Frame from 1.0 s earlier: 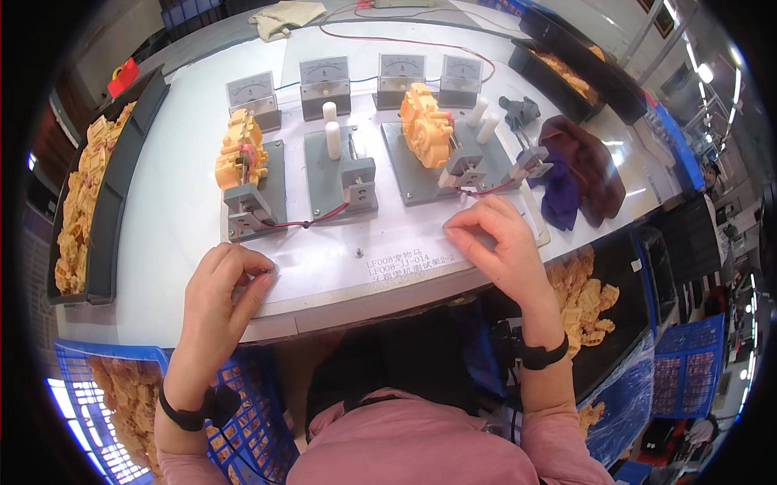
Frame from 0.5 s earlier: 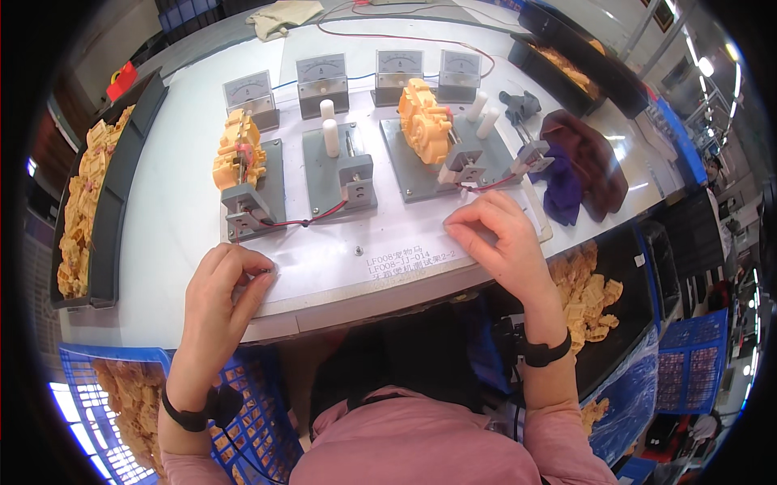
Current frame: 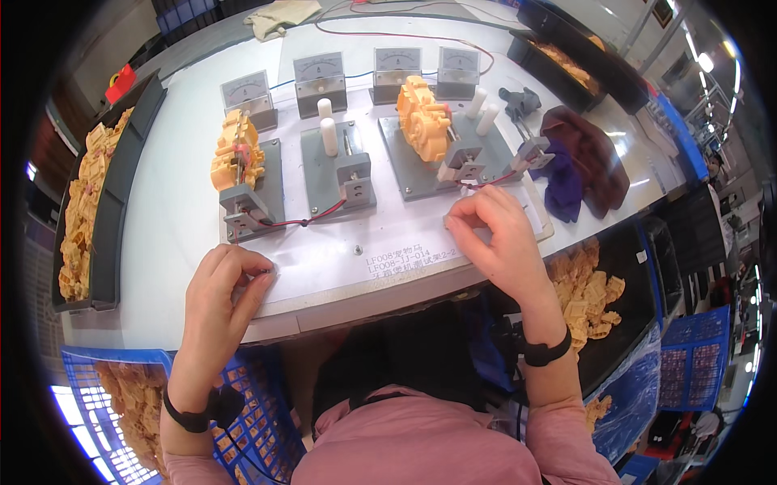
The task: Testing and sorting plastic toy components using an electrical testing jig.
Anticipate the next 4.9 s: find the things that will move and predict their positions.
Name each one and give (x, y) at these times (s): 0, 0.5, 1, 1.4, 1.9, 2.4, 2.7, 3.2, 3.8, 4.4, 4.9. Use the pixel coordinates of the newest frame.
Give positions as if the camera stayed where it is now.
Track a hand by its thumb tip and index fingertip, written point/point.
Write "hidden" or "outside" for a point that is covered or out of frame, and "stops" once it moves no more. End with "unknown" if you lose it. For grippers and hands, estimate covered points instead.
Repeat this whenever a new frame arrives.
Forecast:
yellow plastic toy gearbox: (422, 119) (422, 119) (422, 119) (422, 119) (422, 119) (406, 144) (474, 93) (658, 348) hidden hidden hidden
left hand: (266, 280)/(259, 272) (264, 280)/(258, 272) (262, 280)/(256, 272) (256, 285)/(252, 267) (303, 173)/(323, 104) (402, 145)/(416, 125) (438, 121)/(483, 93) (374, 333)/(449, 217) (208, 347)/(195, 293) (259, 316)/(242, 306) (259, 320)/(241, 305)

